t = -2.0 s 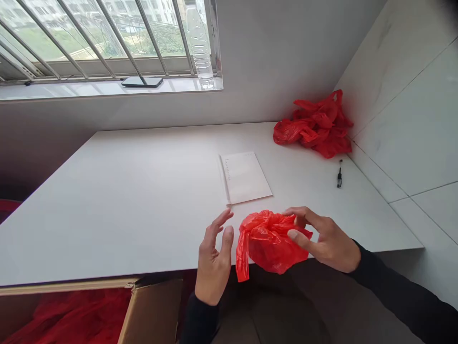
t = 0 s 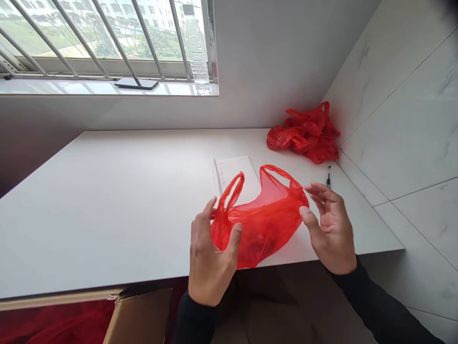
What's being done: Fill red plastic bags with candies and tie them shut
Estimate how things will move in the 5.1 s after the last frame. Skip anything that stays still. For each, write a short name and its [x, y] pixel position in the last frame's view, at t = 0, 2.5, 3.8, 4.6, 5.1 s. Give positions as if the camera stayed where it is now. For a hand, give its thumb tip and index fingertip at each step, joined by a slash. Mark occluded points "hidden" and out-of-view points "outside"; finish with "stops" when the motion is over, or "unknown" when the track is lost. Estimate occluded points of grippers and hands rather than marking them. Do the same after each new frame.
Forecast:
red plastic bag with candies: [258, 226] [240, 256] [244, 258] [283, 304] [273, 287]
left hand: [232, 224]/[214, 202] [217, 267]/[188, 232] [209, 275]/[177, 245] [306, 276]/[264, 223] [247, 231]/[254, 238]
right hand: [305, 210]/[309, 189] [264, 260]/[249, 257] [322, 230]/[310, 200] [291, 275]/[257, 258] [267, 241]/[259, 241]

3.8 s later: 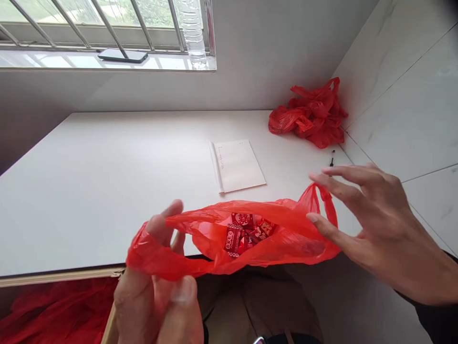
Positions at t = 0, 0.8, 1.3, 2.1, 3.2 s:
red plastic bag with candies: [240, 237] [278, 281] [268, 264] [250, 250] [234, 230]
left hand: [200, 254]/[162, 223] [307, 255]/[262, 200] [243, 210]/[251, 217] [252, 228]/[239, 225] [175, 238]/[181, 238]

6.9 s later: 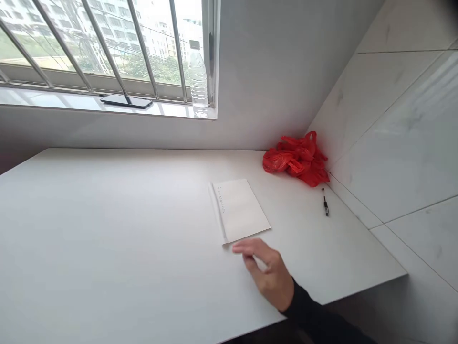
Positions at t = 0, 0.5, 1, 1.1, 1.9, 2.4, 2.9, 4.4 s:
red plastic bag with candies: [276, 161] [278, 160] [303, 234] [301, 255] [287, 280] [304, 285] [285, 293] [266, 324]
right hand: [248, 251]/[235, 247] [277, 162]/[277, 161] [315, 279]/[299, 248] [314, 336]/[293, 290] [327, 266]/[316, 253] [341, 260]/[340, 239] [304, 267]/[293, 257] [290, 278]/[289, 281]

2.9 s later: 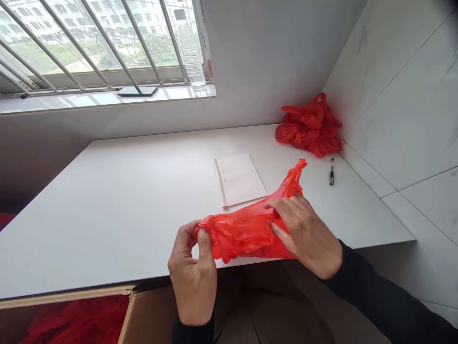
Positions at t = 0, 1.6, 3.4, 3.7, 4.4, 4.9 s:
red plastic bag with candies: [250, 232] [242, 255] [231, 269] [245, 266] hidden hidden
right hand: [274, 218]/[266, 211] [268, 229]/[267, 231] [270, 242]/[264, 236] [276, 235]/[270, 234] [313, 276]/[309, 247] [302, 268]/[264, 241]

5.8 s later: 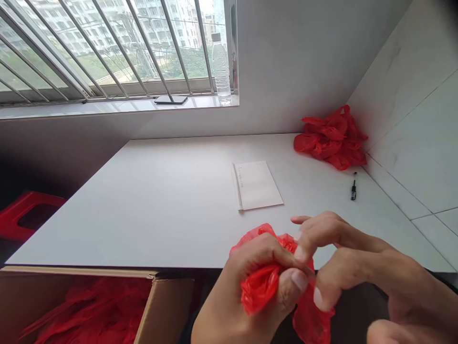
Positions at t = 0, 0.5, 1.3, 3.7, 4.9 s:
red plastic bag with candies: [279, 272] [281, 285] [264, 260] hidden hidden
left hand: [300, 267]/[313, 284] [273, 253]/[290, 234] [227, 248]/[228, 228] unknown
right hand: [339, 319]/[314, 290] [280, 239]/[260, 230] [315, 239]/[322, 244] unknown

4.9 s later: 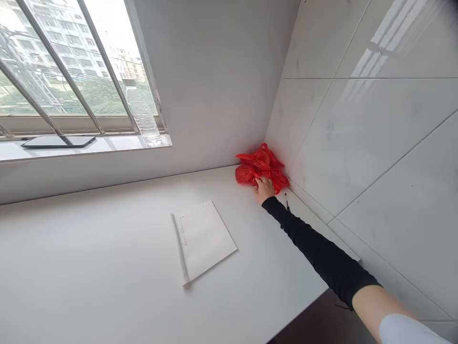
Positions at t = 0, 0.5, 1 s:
red plastic bag with candies: [248, 175] [250, 198] [266, 284]
right hand: [252, 185]/[254, 179] [268, 204]/[262, 194] [287, 306]/[268, 289]

